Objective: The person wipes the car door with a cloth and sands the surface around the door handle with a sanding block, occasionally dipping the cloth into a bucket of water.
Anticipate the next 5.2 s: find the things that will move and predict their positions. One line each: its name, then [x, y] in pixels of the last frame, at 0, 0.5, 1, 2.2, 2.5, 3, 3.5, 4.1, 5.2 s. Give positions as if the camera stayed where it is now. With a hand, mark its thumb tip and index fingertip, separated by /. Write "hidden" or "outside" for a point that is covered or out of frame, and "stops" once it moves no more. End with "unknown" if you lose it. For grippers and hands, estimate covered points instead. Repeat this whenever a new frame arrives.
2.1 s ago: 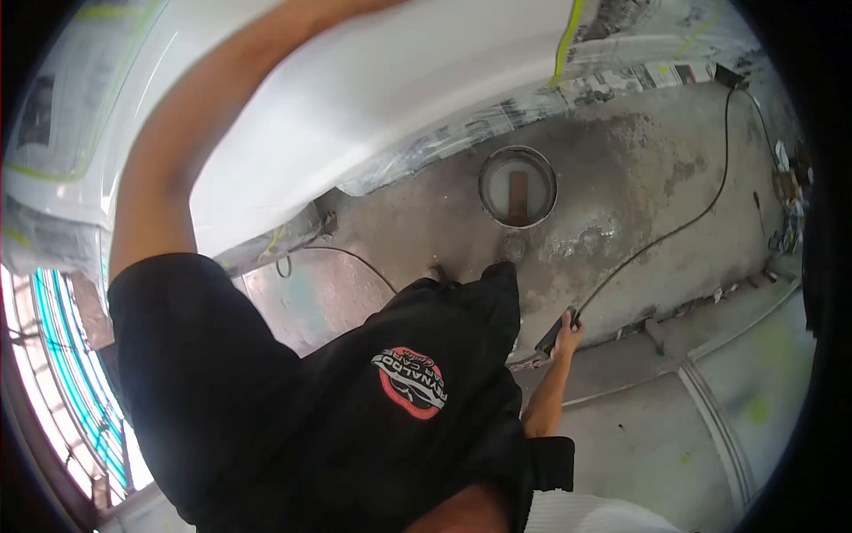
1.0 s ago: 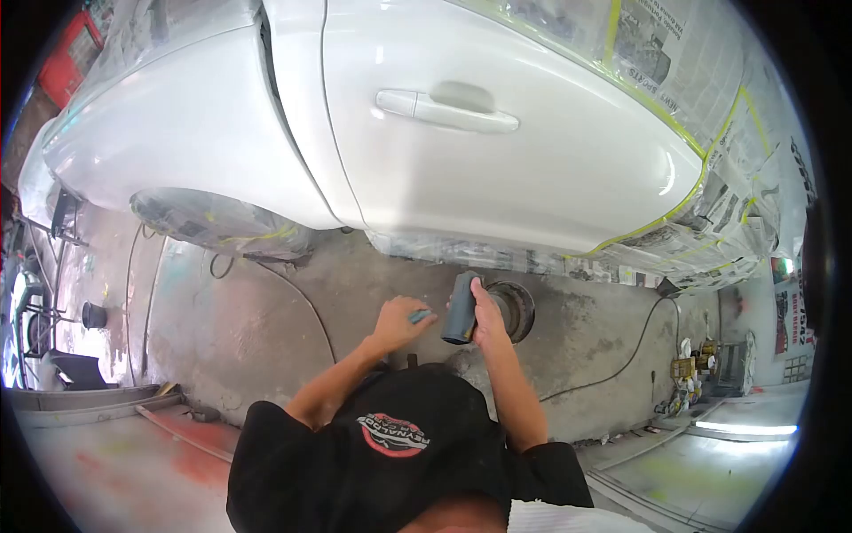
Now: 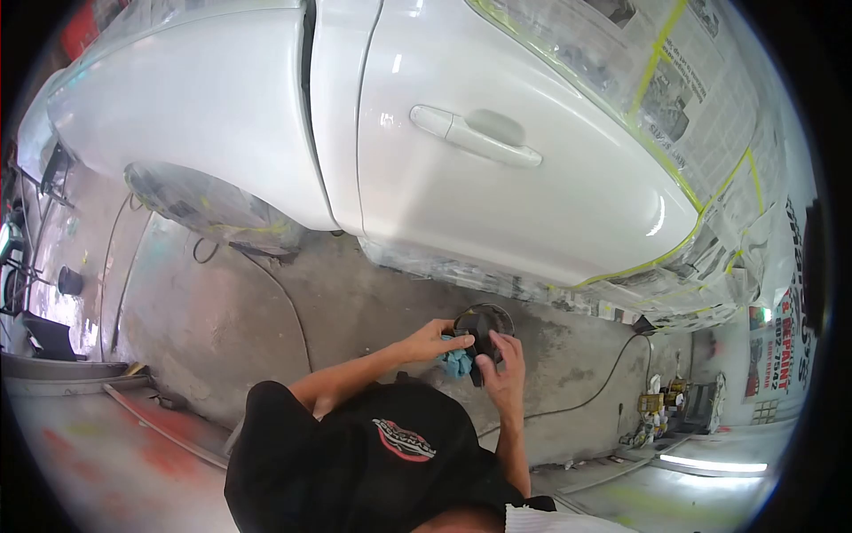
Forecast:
blue cloth: [455, 361] [500, 369] [487, 342] [543, 309] [642, 247] [691, 227] [588, 132] [342, 51] [580, 160]
dark gray sanding block: [485, 349] [515, 360] [446, 377] [433, 367] [483, 375] [509, 388] [507, 381] [482, 385] [501, 390]
left hand: [471, 339]/[470, 330] [510, 345]/[507, 342] [492, 346]/[488, 338] [548, 288]/[552, 304] [653, 236]/[646, 239] [682, 240]/[702, 237] [585, 160]/[612, 138] [367, 75]/[350, 39] [565, 179]/[600, 175]
right hand: [485, 354]/[499, 330] [518, 364]/[516, 356] [457, 376]/[443, 375] [444, 367]/[434, 366] [494, 374]/[483, 375] [522, 384]/[511, 389] [519, 374]/[514, 375] [494, 376]/[490, 380] [511, 378]/[510, 384]

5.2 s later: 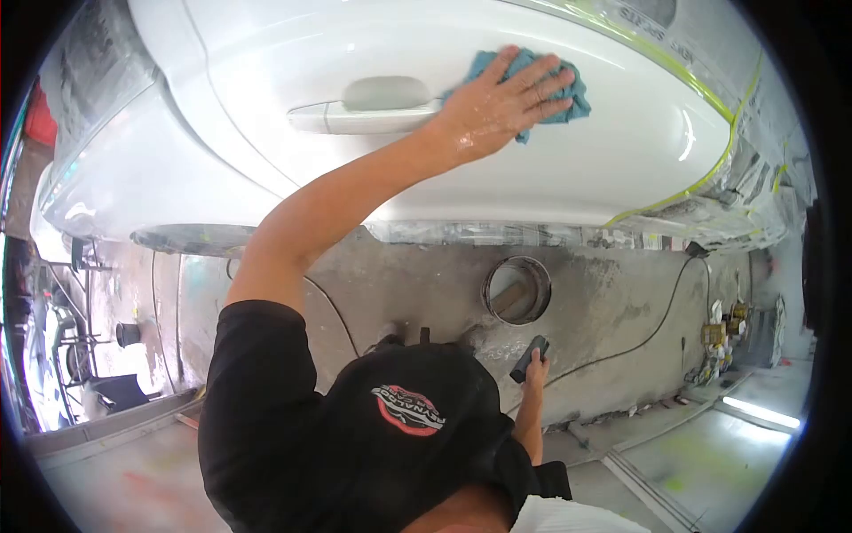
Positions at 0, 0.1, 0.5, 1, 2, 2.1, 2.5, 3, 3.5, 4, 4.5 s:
blue cloth: [527, 89] [502, 111] [297, 153] [423, 155] [659, 165] [663, 183] [532, 194] [313, 200] [460, 111] [459, 121] [460, 129]
dark gray sanding block: [528, 360] [531, 362] [523, 372] [531, 376] [511, 406] [503, 415] [485, 420] [452, 375] [440, 249] [435, 222] [490, 208]
left hand: [514, 121]/[562, 102] [484, 142]/[533, 126] [321, 164]/[315, 141] [426, 170]/[434, 152] [646, 172]/[668, 184] [651, 187]/[667, 194] [522, 198]/[534, 203] [298, 212]/[314, 211] [414, 108]/[453, 118] [435, 113]/[459, 122] [442, 117]/[464, 127]
right hand: [536, 347]/[539, 351] [538, 348]/[541, 352] [529, 360]/[535, 363] [534, 364]/[544, 366] [515, 400]/[515, 405] [509, 407]/[506, 413] [491, 414]/[489, 422] [458, 368]/[465, 373] [453, 255]/[442, 243] [436, 221]/[451, 224] [468, 200]/[491, 217]

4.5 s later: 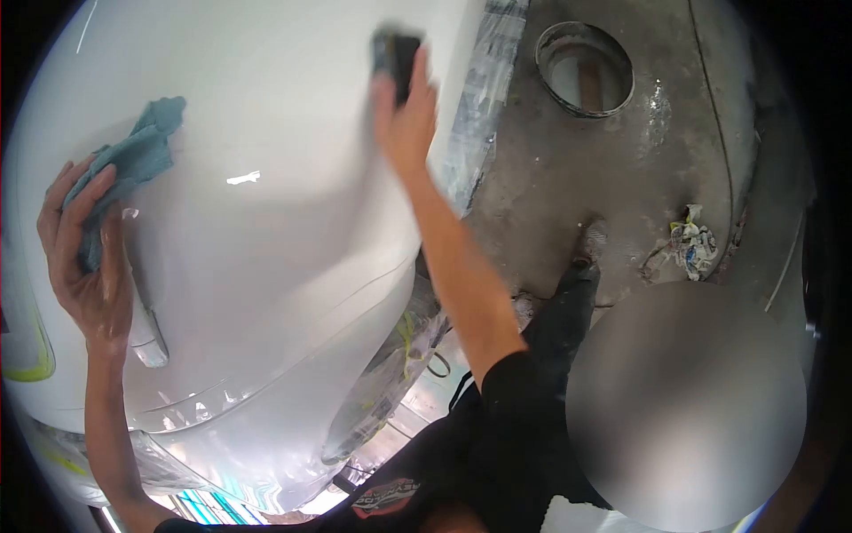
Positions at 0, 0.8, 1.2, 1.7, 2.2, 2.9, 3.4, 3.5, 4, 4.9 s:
blue cloth: [130, 163] [123, 170] [123, 172] [128, 165] [128, 166] [127, 163] [109, 167] [108, 171] [116, 165] [113, 181]
dark gray sanding block: [397, 64] [340, 202] [352, 196] [363, 193] [393, 153] [413, 101] [384, 140] [364, 181] [343, 218] [342, 175]
right hand: [374, 100]/[418, 63] [340, 203]/[368, 161] [343, 194]/[388, 154] [355, 199]/[399, 161] [375, 174]/[420, 142] [393, 121]/[442, 94] [364, 165]/[412, 131] [348, 203]/[396, 167] [338, 224]/[379, 185] [339, 181]/[381, 135]

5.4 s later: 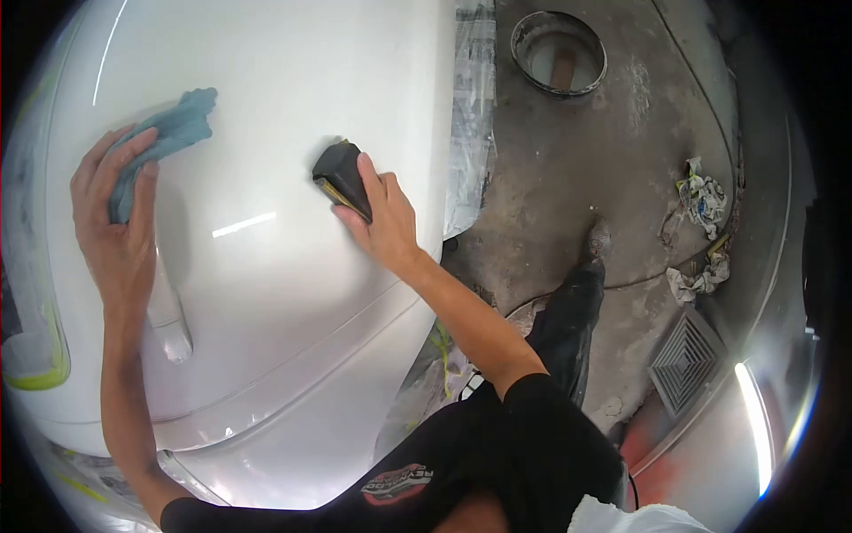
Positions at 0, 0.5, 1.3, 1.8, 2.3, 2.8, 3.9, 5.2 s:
dark gray sanding block: [345, 180] [359, 172] [375, 189] [379, 216] [378, 208] [399, 178] [431, 127] [439, 95]
right hand: [342, 187]/[364, 132] [358, 169]/[392, 121] [369, 196]/[408, 155] [372, 220]/[409, 180] [375, 212]/[411, 172] [391, 195]/[426, 160] [423, 152]/[448, 121] [431, 128]/[455, 96]

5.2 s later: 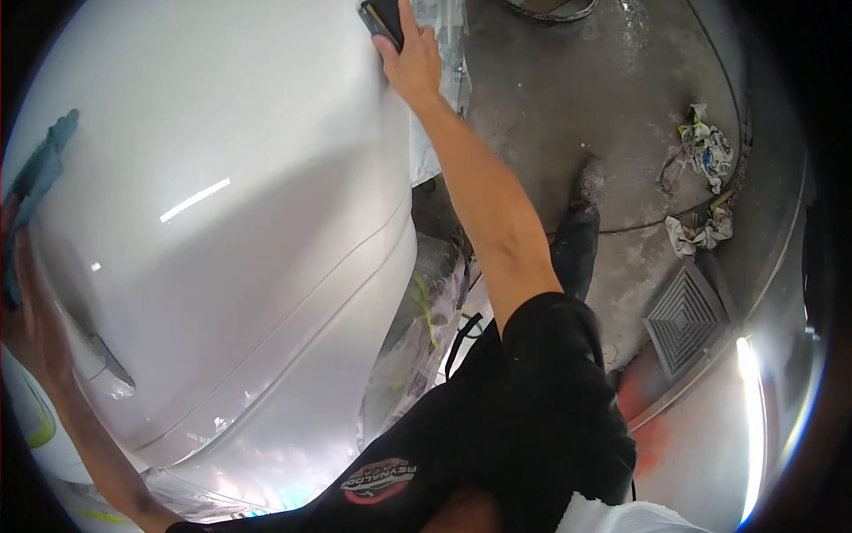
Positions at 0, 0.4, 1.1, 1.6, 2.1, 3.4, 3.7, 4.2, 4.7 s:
blue cloth: [36, 180] [36, 181] [35, 185] [32, 187] [33, 188] [28, 197] stops
dark gray sanding block: [383, 23] [377, 43] [372, 140] [368, 168] [347, 164] [312, 139] [318, 53] outside outside
right hand: [377, 63]/[404, 21] [374, 79]/[396, 36] [372, 154]/[392, 112] [369, 172]/[385, 132] [343, 167]/[375, 123] [307, 166]/[350, 110] [306, 88]/[351, 35] [258, 45]/outside [269, 40]/outside

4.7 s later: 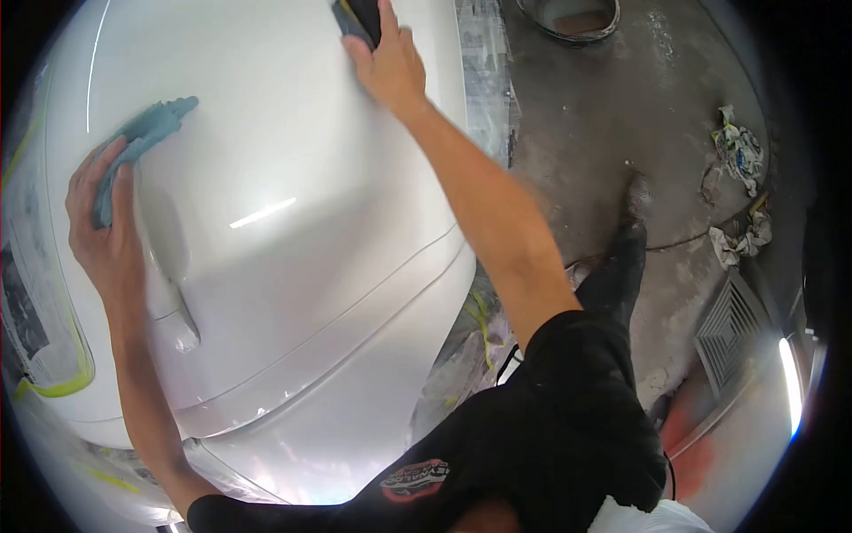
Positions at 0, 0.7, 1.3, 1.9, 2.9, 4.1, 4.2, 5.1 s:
blue cloth: [136, 141] [133, 141] [143, 139] [143, 137] [130, 176] stops
dark gray sanding block: [358, 20] [379, 177] [403, 81] [428, 52] [358, 113] [400, 66] [404, 34] [425, 48]
left hand: [121, 167]/[119, 141] [120, 165]/[117, 140] [124, 170]/[123, 146] [121, 169]/[119, 144] [129, 179]/[115, 197] [128, 176]/[114, 184] [133, 178]/[117, 183] [128, 186]/[116, 175]
right hand: [348, 61]/[384, 14] [376, 182]/[407, 131] [394, 109]/[430, 68] [413, 88]/[449, 57] [356, 143]/[387, 89] [388, 81]/[424, 40] [390, 70]/[428, 34] [406, 75]/[444, 45]

